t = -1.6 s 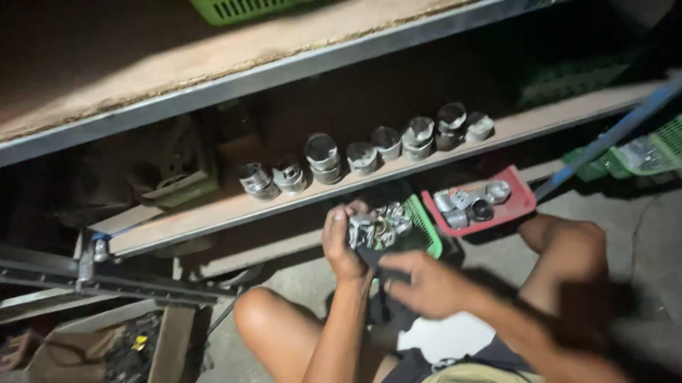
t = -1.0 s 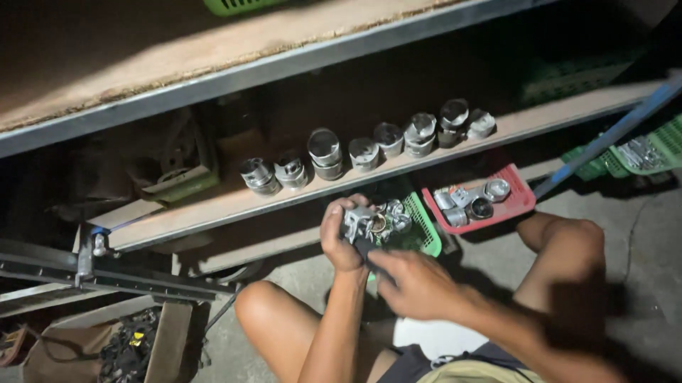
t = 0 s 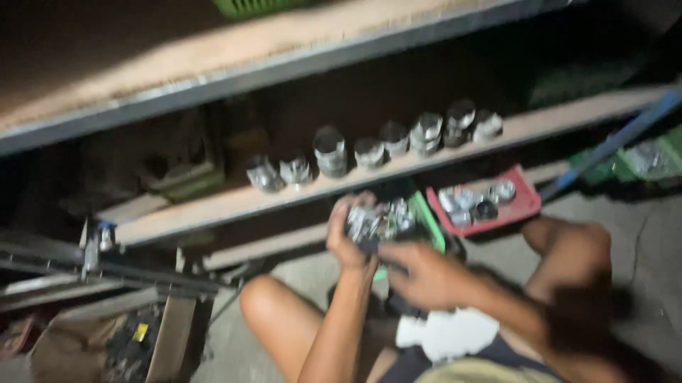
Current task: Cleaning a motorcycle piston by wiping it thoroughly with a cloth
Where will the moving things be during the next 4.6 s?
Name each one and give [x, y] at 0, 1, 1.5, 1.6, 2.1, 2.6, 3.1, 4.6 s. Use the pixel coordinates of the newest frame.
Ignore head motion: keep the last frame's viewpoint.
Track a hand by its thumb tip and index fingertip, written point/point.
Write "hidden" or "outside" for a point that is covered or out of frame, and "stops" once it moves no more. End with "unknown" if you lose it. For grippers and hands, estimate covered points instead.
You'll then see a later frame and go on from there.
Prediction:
silver motorcycle piston: [362, 223] [377, 220] [387, 224] [389, 225] [361, 221] [370, 216] [363, 216] [391, 221]
dark cloth: [382, 266] [410, 271] [402, 243] [394, 246] [399, 284] [428, 269] [398, 257] [420, 265]
left hand: [341, 211]/[355, 206] [354, 209]/[385, 184] [376, 200]/[388, 202] [376, 202]/[387, 205] [340, 207]/[357, 196] [341, 198]/[363, 195] [323, 203]/[352, 197] [424, 231]/[379, 196]
right hand: [395, 283]/[376, 263] [397, 254]/[397, 246] [409, 254]/[401, 249] [403, 260]/[386, 246] [406, 273]/[393, 263] [416, 235]/[421, 235] [385, 252]/[384, 248] [424, 226]/[424, 226]

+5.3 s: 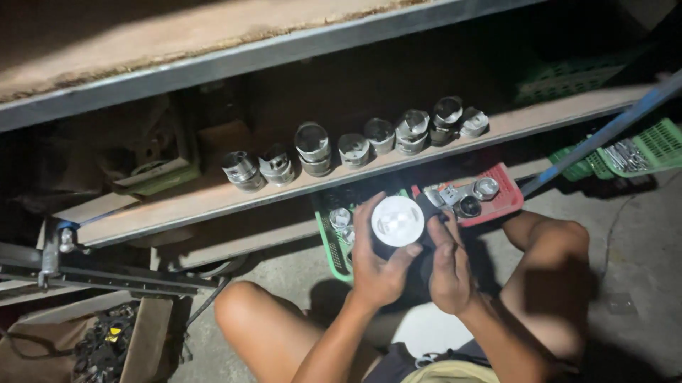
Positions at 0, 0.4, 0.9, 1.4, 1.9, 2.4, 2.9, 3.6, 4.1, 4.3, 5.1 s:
silver motorcycle piston: [397, 221] [393, 227] [392, 224] [397, 226] [403, 232] [401, 231] [396, 223] [402, 222] [383, 240] [378, 240] [368, 222]
dark cloth: [421, 261] [419, 261] [423, 263] [422, 267] [428, 238] [435, 236] [426, 250] [424, 258] [410, 261] [405, 259] [393, 236]
left hand: [418, 243]/[381, 196] [424, 242]/[368, 213] [422, 241]/[369, 206] [426, 244]/[373, 210] [418, 248]/[382, 219] [423, 245]/[379, 214] [423, 246]/[378, 206] [428, 249]/[383, 201] [344, 223]/[390, 213] [338, 228]/[383, 215] [332, 199]/[354, 200]
right hand: [442, 246]/[418, 213] [442, 250]/[415, 214] [446, 242]/[410, 214] [434, 245]/[409, 218] [416, 254]/[404, 212] [409, 255]/[416, 227] [415, 254]/[417, 225] [437, 239]/[429, 216] [395, 282]/[404, 255] [389, 280]/[400, 247] [385, 257]/[394, 249]

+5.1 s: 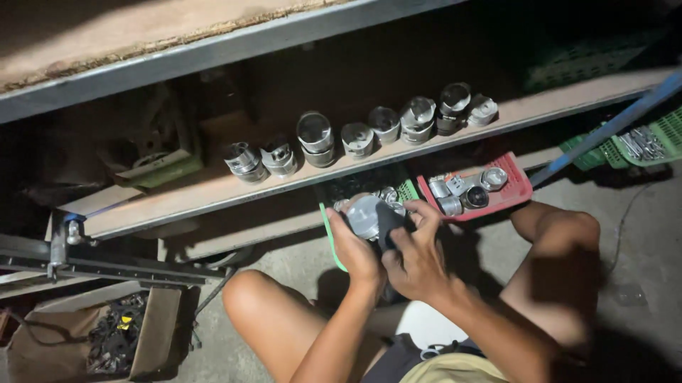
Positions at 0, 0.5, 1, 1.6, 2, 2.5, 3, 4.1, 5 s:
dark cloth: [390, 230] [389, 241] [384, 229] [379, 223] [382, 218] [379, 229] [383, 231] [381, 200] [389, 242]
left hand: [329, 193]/[351, 193] [339, 195]/[363, 198] [340, 202]/[370, 203] [332, 203]/[359, 204] [349, 204]/[369, 198] [352, 212]/[363, 198] [347, 214]/[364, 197] [341, 203]/[365, 194] [342, 199]/[366, 190]
right hand: [382, 250]/[391, 242] [387, 265]/[390, 244] [382, 256]/[383, 229] [376, 252]/[376, 222] [385, 224]/[378, 208] [381, 224]/[377, 205] [385, 231]/[382, 208] [379, 212]/[378, 224] [392, 228]/[386, 211]

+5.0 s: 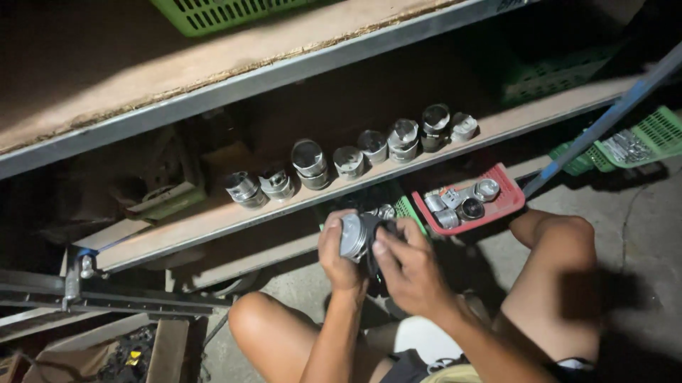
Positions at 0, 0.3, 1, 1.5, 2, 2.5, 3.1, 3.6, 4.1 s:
silver motorcycle piston: [356, 235] [361, 230] [351, 237] [349, 241] [362, 231] [367, 225] [361, 238] stops
dark cloth: [376, 261] [380, 262] [401, 275] [369, 257] [381, 248] [403, 267] [378, 244] [381, 261] [389, 287]
left hand: [332, 223]/[354, 214] [336, 214]/[353, 208] [312, 214]/[350, 211] [334, 228]/[344, 215] [368, 232]/[364, 211] [369, 248]/[363, 197] [334, 226]/[356, 216] [337, 225]/[361, 217] [338, 227]/[362, 218]
right hand: [378, 247]/[372, 232] [375, 243]/[376, 223] [399, 244]/[398, 243] [370, 258]/[368, 248] [388, 238]/[373, 236] [405, 255]/[398, 248] [372, 246]/[372, 238] [365, 235]/[369, 227] [369, 240]/[371, 250]

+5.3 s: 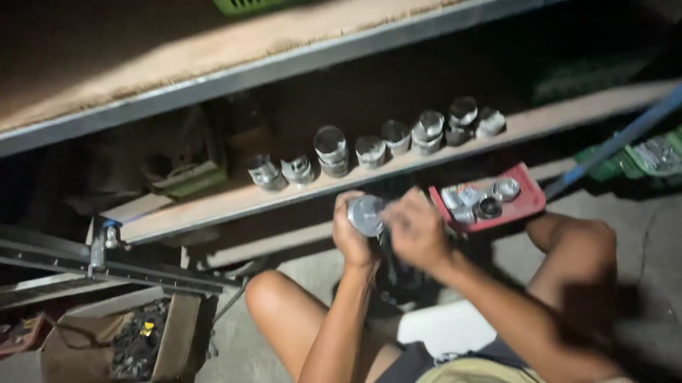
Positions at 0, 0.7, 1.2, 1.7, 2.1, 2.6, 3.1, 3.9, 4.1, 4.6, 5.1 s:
silver motorcycle piston: [367, 215] [361, 218] [367, 221] [372, 210] [386, 208] [405, 216] stops
dark cloth: [394, 271] [401, 279] [386, 281] [402, 255] [421, 264] [431, 258] [433, 270] [428, 271] [427, 264] stops
left hand: [347, 203]/[365, 196] [335, 203]/[355, 197] [347, 207]/[373, 200] [371, 215]/[364, 180] [402, 223]/[378, 186] [429, 238]/[398, 191] [427, 238]/[391, 193] [435, 254]/[395, 194] [431, 251]/[392, 194] [432, 254]/[391, 196] [438, 260]/[398, 198]
right hand: [384, 218]/[383, 227] [392, 232]/[380, 228] [380, 223]/[370, 220] [396, 242]/[399, 215] [426, 221]/[421, 210] [431, 215]/[432, 200] [430, 224]/[419, 218] [426, 237]/[422, 234] [417, 247]/[417, 231] [433, 221]/[427, 215] [429, 228]/[423, 222]

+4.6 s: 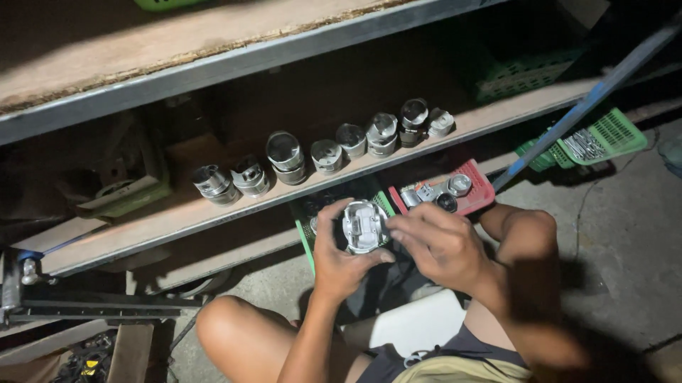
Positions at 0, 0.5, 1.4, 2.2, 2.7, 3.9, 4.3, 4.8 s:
right hand: [396, 228]/[390, 222] [393, 235]/[386, 230] [393, 238]/[383, 231] [378, 244]/[381, 219] [388, 235]/[381, 228] [391, 231]/[382, 223] [392, 224]/[390, 216] [393, 232]/[385, 222]

